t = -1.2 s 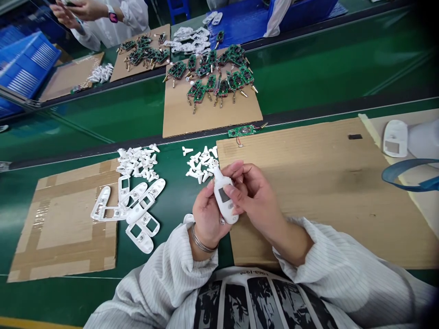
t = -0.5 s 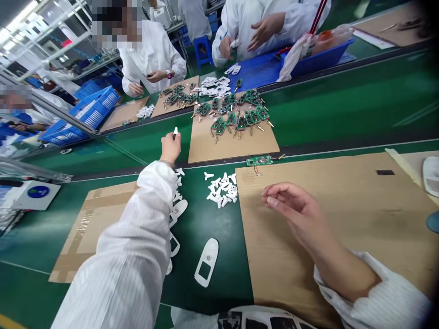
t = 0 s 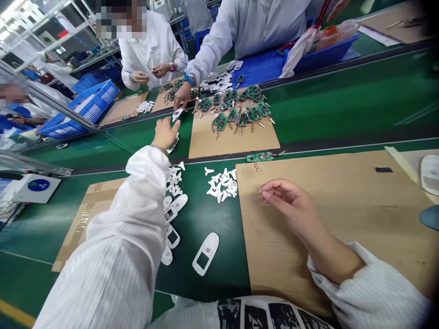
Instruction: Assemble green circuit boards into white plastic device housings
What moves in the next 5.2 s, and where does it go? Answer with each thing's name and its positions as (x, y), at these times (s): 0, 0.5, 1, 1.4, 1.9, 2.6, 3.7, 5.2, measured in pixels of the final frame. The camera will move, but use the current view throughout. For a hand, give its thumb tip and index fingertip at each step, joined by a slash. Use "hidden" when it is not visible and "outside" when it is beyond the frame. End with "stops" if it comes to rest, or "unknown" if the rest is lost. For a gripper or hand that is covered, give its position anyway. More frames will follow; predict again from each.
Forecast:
white device housing with fitted circuit board: (173, 143) (104, 157) stops
white plastic housing shell with window: (206, 253) (208, 252) (213, 226) (207, 219) stops
bunch of green circuit boards: (241, 117) (241, 117) (241, 117) (241, 117) (234, 117) (244, 125) (224, 125) (296, 183)
left hand: (181, 125)/(179, 123) (210, 264)/(208, 234) (210, 217)/(211, 206) (173, 214)/(169, 203) (204, 210)/(203, 198) (271, 215)/(275, 193) (271, 217)/(263, 199) (239, 209)/(239, 198)
right hand: (261, 193)/(265, 191) (251, 222)/(243, 218) (211, 195)/(208, 194) (222, 170)/(220, 167) (232, 118)/(246, 102) (241, 126)/(241, 123) (212, 128)/(213, 120) (272, 205)/(269, 194)

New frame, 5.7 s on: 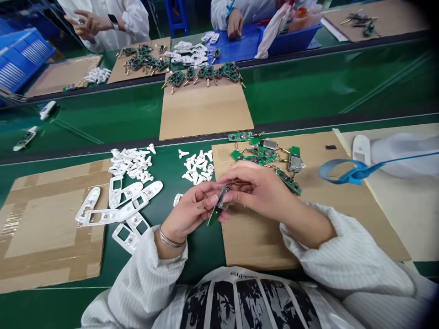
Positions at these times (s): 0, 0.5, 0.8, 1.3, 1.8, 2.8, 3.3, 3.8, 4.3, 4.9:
green circuit board with display and metal probe: (219, 205) (219, 194) (222, 190) (218, 188) (219, 190) (158, 174) (126, 203) (191, 219) (210, 205) (212, 202)
small white plastic probe tip: hidden hidden hidden hidden hidden hidden hidden (216, 185) (231, 193) (230, 196)
left hand: (219, 196)/(228, 187) (214, 193)/(218, 175) (218, 199)/(221, 176) (215, 195)/(213, 176) (222, 196)/(213, 180) (159, 172)/(157, 163) (113, 197)/(124, 178) (186, 222)/(194, 199) (207, 214)/(216, 195) (207, 211)/(219, 194)
right hand: (221, 192)/(220, 183) (221, 186)/(222, 183) (222, 189)/(229, 187) (218, 190)/(223, 182) (224, 183)/(226, 189) (204, 194)/(198, 192) (204, 178)/(200, 182) (214, 188)/(215, 180) (232, 199)/(234, 191) (230, 198)/(228, 196)

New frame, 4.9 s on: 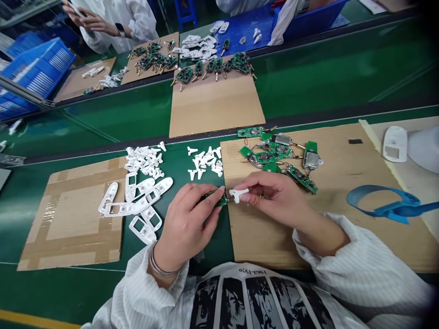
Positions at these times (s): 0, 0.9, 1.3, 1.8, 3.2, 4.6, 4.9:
green circuit board with display and metal probe: (219, 199) (220, 204) (217, 210) (227, 192) (223, 207) hidden hidden
small white plastic probe tip: (238, 194) (237, 197) (234, 202) (250, 185) (237, 202) (241, 237) (235, 226)
white plastic housing shell with window: (143, 203) (143, 203) (143, 203) (142, 200) (219, 205) (232, 235) (228, 225)
left hand: (215, 207)/(227, 191) (223, 211)/(227, 191) (218, 215)/(214, 191) (147, 201)/(143, 194) (226, 212)/(232, 194) (233, 240)/(238, 224) (233, 231)/(238, 216)
right hand: (238, 196)/(236, 193) (235, 201)/(223, 195) (229, 205)/(218, 198) (240, 193)/(233, 181) (241, 201)/(224, 198) (236, 232)/(244, 235) (237, 219)/(239, 226)

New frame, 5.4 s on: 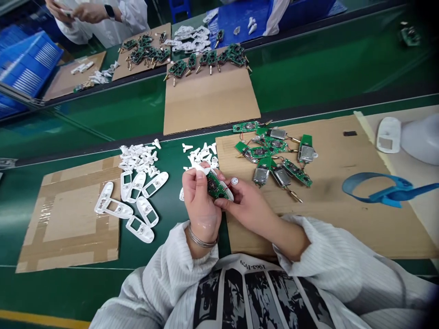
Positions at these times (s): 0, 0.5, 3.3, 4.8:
green circuit board with display and metal probe: (215, 186) (223, 187) (221, 173) (224, 187)
small white plastic probe tip: (201, 169) (210, 174) (202, 169) (207, 179)
white plastic housing shell with window: (222, 187) (227, 186) (227, 172) (228, 184)
left hand: (203, 169)/(204, 175) (209, 176)/(210, 178) unknown
right hand: (214, 200)/(220, 195) (221, 196)/(233, 194) (228, 185)/(233, 183) (237, 189)/(242, 194)

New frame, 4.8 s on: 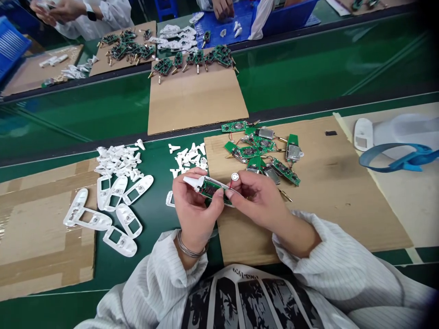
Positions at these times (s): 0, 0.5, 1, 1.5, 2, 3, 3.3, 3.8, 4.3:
green circuit board with display and metal probe: (213, 190) (219, 182) (219, 180) (205, 175) (207, 174) hidden hidden hidden hidden
small white plastic probe tip: (194, 182) (196, 175) (196, 172) (177, 172) (181, 170) (202, 174) (203, 175) (213, 178) (121, 94)
white plastic housing shell with window: (217, 186) (223, 183) (223, 181) (206, 176) (207, 175) (211, 201) (212, 203) (215, 212) (127, 105)
left hand: (223, 188)/(202, 178) (215, 181)/(204, 171) (216, 181)/(203, 170) (204, 171)/(187, 167) (211, 173)/(191, 168) (202, 176)/(220, 169) (204, 180)/(221, 168) (211, 191)/(229, 188) (142, 103)/(135, 102)
right hand: (226, 191)/(232, 196) (223, 193)/(230, 186) (221, 191)/(230, 184) (202, 226)/(198, 210) (203, 215)/(200, 217) (214, 186)/(220, 193) (214, 189)/(229, 190) (213, 199)/(222, 184) (244, 170)/(245, 163)

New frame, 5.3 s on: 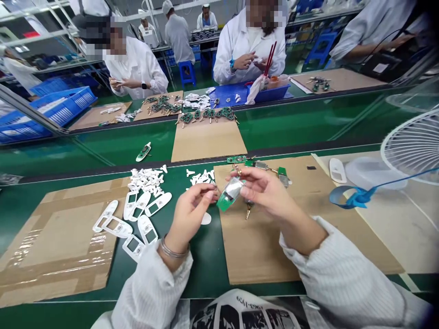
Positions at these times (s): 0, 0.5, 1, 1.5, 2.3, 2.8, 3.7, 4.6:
green circuit board with display and metal probe: (230, 193) (222, 209) (226, 207) (224, 209) (217, 202) (219, 201) (222, 208) (223, 206)
left hand: (212, 192)/(214, 188) (214, 200)/(225, 199) (227, 210)/(229, 199) (222, 207)/(229, 204) (226, 203)/(211, 197) (226, 204)/(214, 197) (231, 212)/(216, 200) (229, 209)/(216, 198)
right hand: (236, 188)/(233, 173) (229, 205)/(219, 194) (236, 189)/(234, 188) (229, 206)/(225, 205) (228, 212)/(223, 209) (228, 203)/(226, 202) (228, 206)/(231, 211) (232, 199)/(231, 206)

